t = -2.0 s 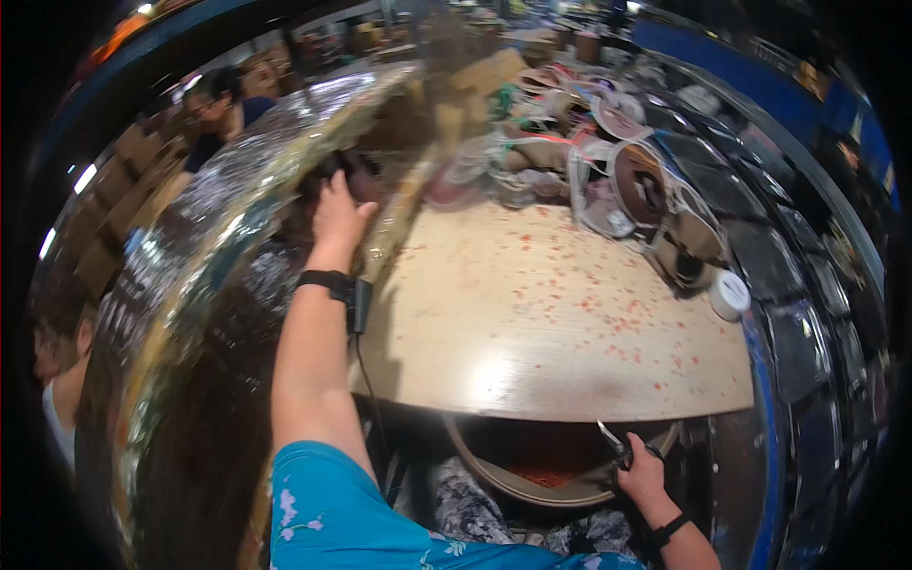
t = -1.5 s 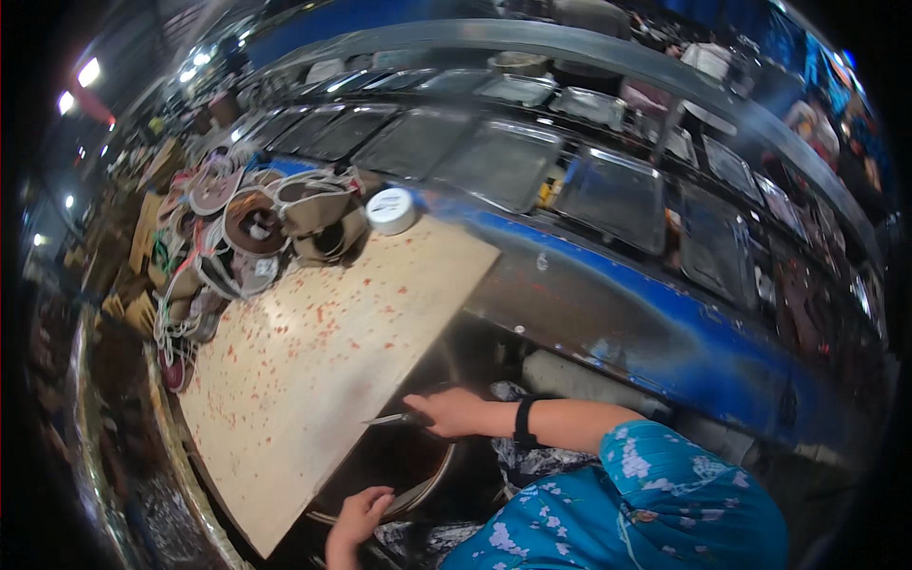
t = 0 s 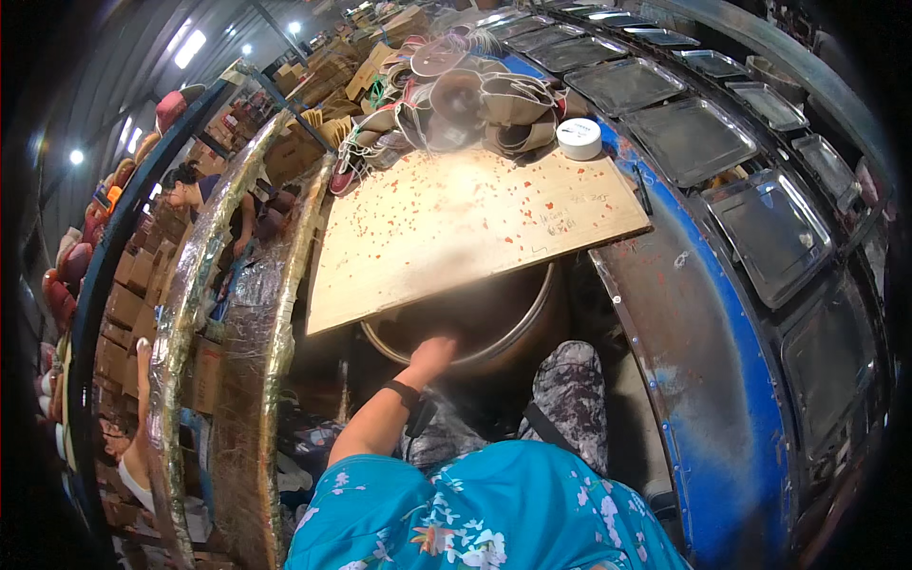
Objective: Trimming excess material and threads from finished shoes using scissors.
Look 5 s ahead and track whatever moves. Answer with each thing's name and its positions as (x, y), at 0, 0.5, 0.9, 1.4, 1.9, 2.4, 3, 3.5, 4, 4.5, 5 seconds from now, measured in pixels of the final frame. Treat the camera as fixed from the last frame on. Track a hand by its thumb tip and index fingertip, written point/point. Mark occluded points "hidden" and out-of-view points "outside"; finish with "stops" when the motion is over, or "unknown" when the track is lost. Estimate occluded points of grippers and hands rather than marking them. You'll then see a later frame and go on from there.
black-handled scissors: hidden hidden (408, 332) (456, 284) (511, 294) (513, 300) (495, 301) (502, 323) (483, 311) (454, 319) (497, 298)
pair of mauve shoes with orange soles: (835, 469) (824, 347) (370, 309) (360, 314) (416, 321) (429, 323) (434, 320) (438, 321) (438, 322) (427, 329) (426, 323)
left hand: (452, 343)/(449, 350) (479, 335)/(487, 337) (392, 328)/(415, 322) (408, 338)/(398, 305) (416, 339)/(419, 335) (437, 327)/(437, 318) (437, 318)/(433, 315) (443, 322)/(441, 316) (441, 319)/(438, 314) (330, 416)/(325, 418) (445, 338)/(417, 324)

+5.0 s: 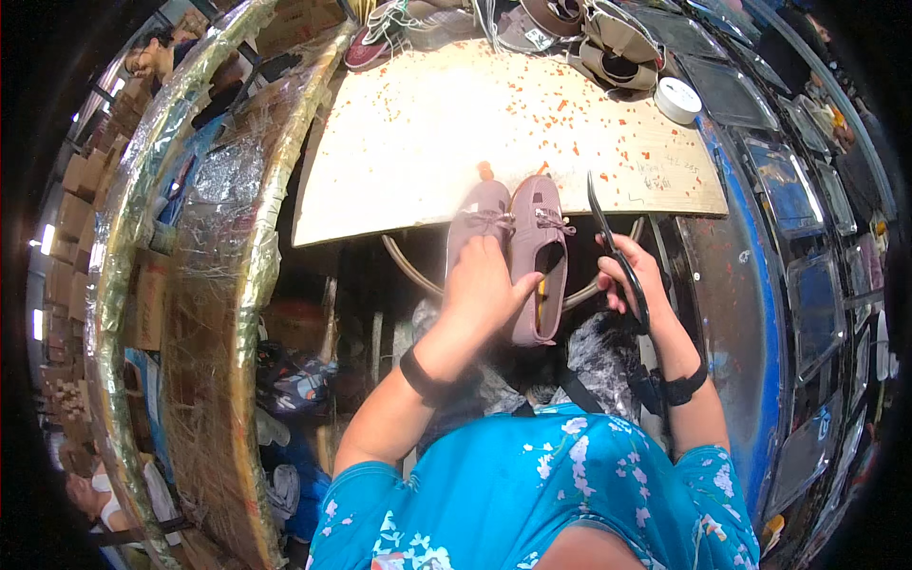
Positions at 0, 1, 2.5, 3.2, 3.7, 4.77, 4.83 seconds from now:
black-handled scissors: (610, 245) (590, 265) (556, 315) (532, 326) (526, 336) (593, 302) (594, 289)
pair of mauve shoes with orange soles: (509, 254) (455, 263) (469, 318) (414, 282) (422, 284) (461, 251) (462, 249)
left hand: (531, 278)/(489, 250) (441, 271)/(449, 263) (449, 326)/(459, 328) (432, 283)/(455, 281) (420, 267)/(445, 266) (442, 254)/(433, 250) (457, 253)/(443, 245)
right hand: (597, 261)/(597, 239) (577, 288)/(575, 261) (538, 341)/(543, 299) (534, 361)/(533, 315) (531, 376)/(522, 319) (582, 324)/(598, 292) (585, 314)/(601, 282)

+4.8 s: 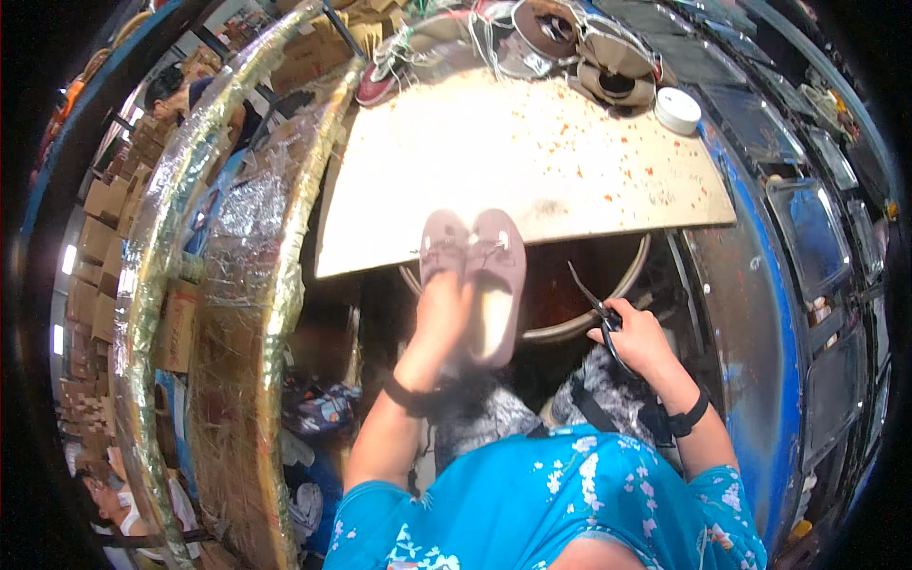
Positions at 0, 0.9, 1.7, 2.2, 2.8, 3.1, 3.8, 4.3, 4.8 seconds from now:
black-handled scissors: (603, 312) (602, 269) (590, 254) (590, 257) (594, 262) stops
pair of mauve shoes with orange soles: (473, 281) (278, 131) stops
left hand: (469, 285)/(456, 278) (292, 145)/(272, 123) (520, 301)/(505, 305) (515, 304)/(502, 306) (517, 307)/(502, 309) (516, 306)/(502, 309) (516, 305)/(504, 306) (516, 297)/(506, 298) (510, 290)/(504, 293)
right hand: (595, 337)/(610, 305) (609, 288)/(614, 251) (598, 279)/(605, 242) (595, 280)/(602, 244) (598, 283)/(606, 245) (598, 281)/(606, 244) (601, 281)/(607, 243) (605, 279)/(609, 244) (607, 274)/(607, 242)

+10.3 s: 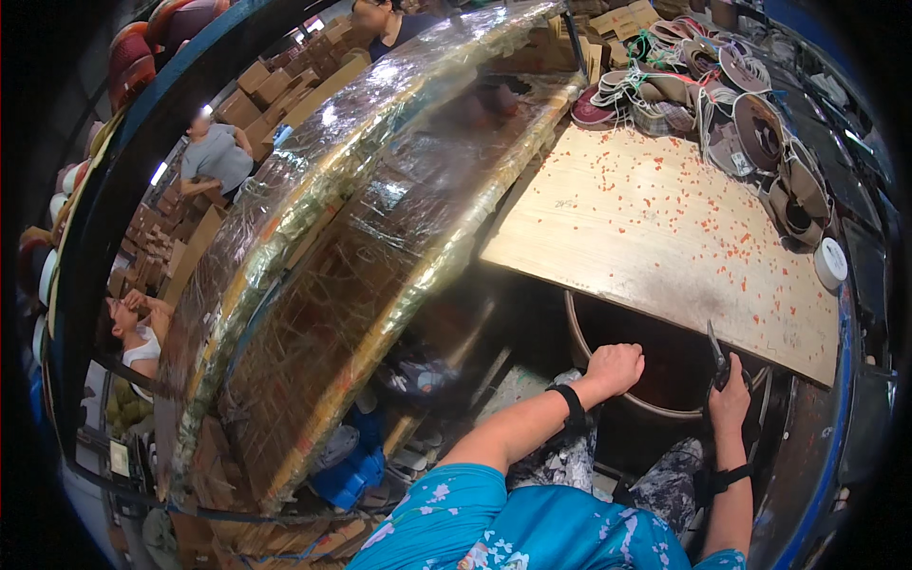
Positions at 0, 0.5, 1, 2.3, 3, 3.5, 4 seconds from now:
black-handled scissors: (721, 366) (717, 369) (719, 365) (739, 477) hidden hidden (573, 409)
left hand: (642, 358)/(633, 361) (642, 360)/(633, 362) (640, 358)/(633, 360) (627, 356)/(615, 354) (623, 354)/(609, 354) (631, 356)/(633, 356) (598, 344)/(588, 328)
right hand: (720, 380)/(735, 351) (715, 388)/(732, 357) (716, 383)/(735, 353) (739, 495)/(750, 466) unknown

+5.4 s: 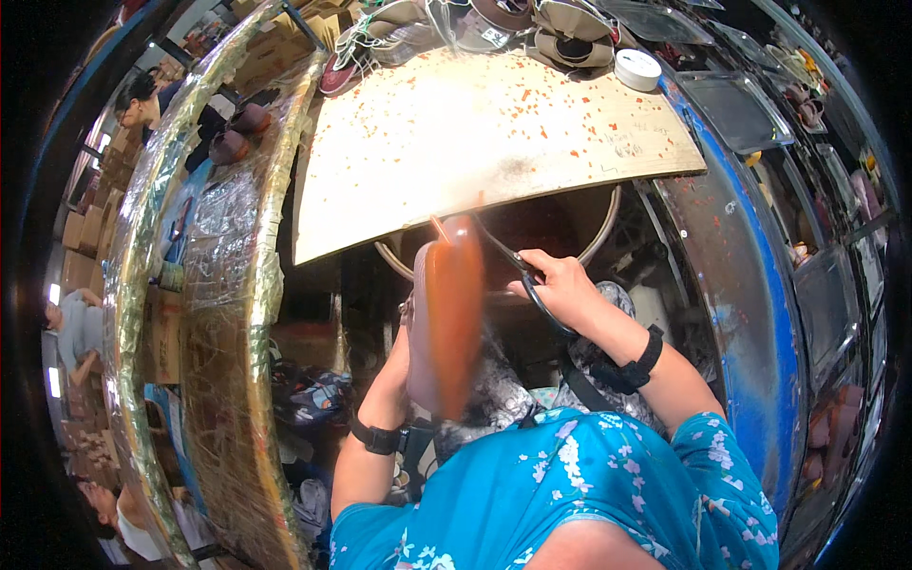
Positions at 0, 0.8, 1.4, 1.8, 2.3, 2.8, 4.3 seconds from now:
black-handled scissors: (524, 269) (530, 319) (517, 328) (515, 327) (523, 265) (538, 281) (523, 299)
pair of mauve shoes with orange soles: (446, 313) (400, 290) (394, 290) (404, 285) (421, 285) (426, 293) (415, 268)
left hand: (438, 303)/(461, 298) (424, 303)/(447, 303) (405, 286)/(426, 281) (382, 325)/(405, 316) (408, 303)/(402, 281) (411, 304)/(412, 288) (379, 240)/(418, 222)
right hand: (513, 295)/(521, 255) (529, 352)/(524, 305) (519, 360)/(512, 320) (514, 351)/(508, 321) (531, 309)/(516, 254) (550, 312)/(533, 268) (529, 328)/(517, 288)

